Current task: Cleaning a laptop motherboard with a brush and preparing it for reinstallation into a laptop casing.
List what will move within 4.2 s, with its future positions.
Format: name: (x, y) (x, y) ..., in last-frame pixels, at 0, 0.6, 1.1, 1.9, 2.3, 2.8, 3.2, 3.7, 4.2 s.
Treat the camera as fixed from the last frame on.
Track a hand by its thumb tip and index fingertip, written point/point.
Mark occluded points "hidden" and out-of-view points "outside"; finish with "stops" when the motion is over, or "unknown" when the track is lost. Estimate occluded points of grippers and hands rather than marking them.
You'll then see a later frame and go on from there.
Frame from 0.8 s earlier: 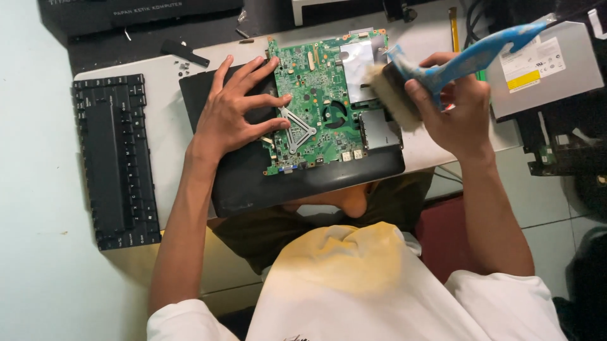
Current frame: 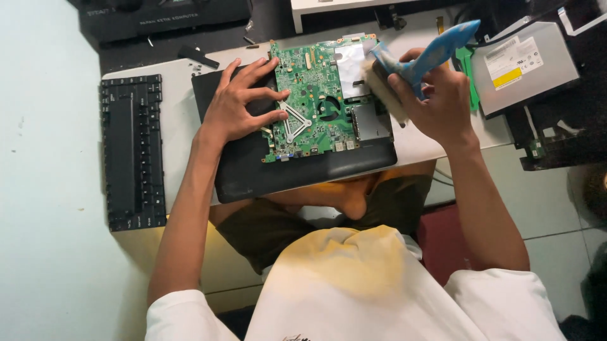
blue-handled brush: (415, 70) (359, 124) (328, 117) (304, 44) (289, 16) (399, 24) (430, 84) (357, 108) (363, 112)
green laptop motherboard: (325, 98) (325, 98) (325, 98) (325, 98) (325, 98) (325, 98) (325, 98) (257, 122) (89, 146)
left hand: (286, 116)/(287, 97) (286, 116)/(287, 99) (280, 113)/(288, 99) (286, 116)/(285, 101) (288, 114)/(290, 96) (283, 112)/(284, 86) (311, 173)/(273, 115) (233, 162)/(208, 137) (68, 172)/(25, 151)
right hand: (391, 80)/(401, 65) (371, 130)/(363, 115) (316, 130)/(320, 112) (293, 50)/(297, 35) (281, 29)/(287, 12) (382, 32)/(393, 17) (415, 83)/(424, 73) (347, 110)/(353, 97) (356, 120)/(358, 104)

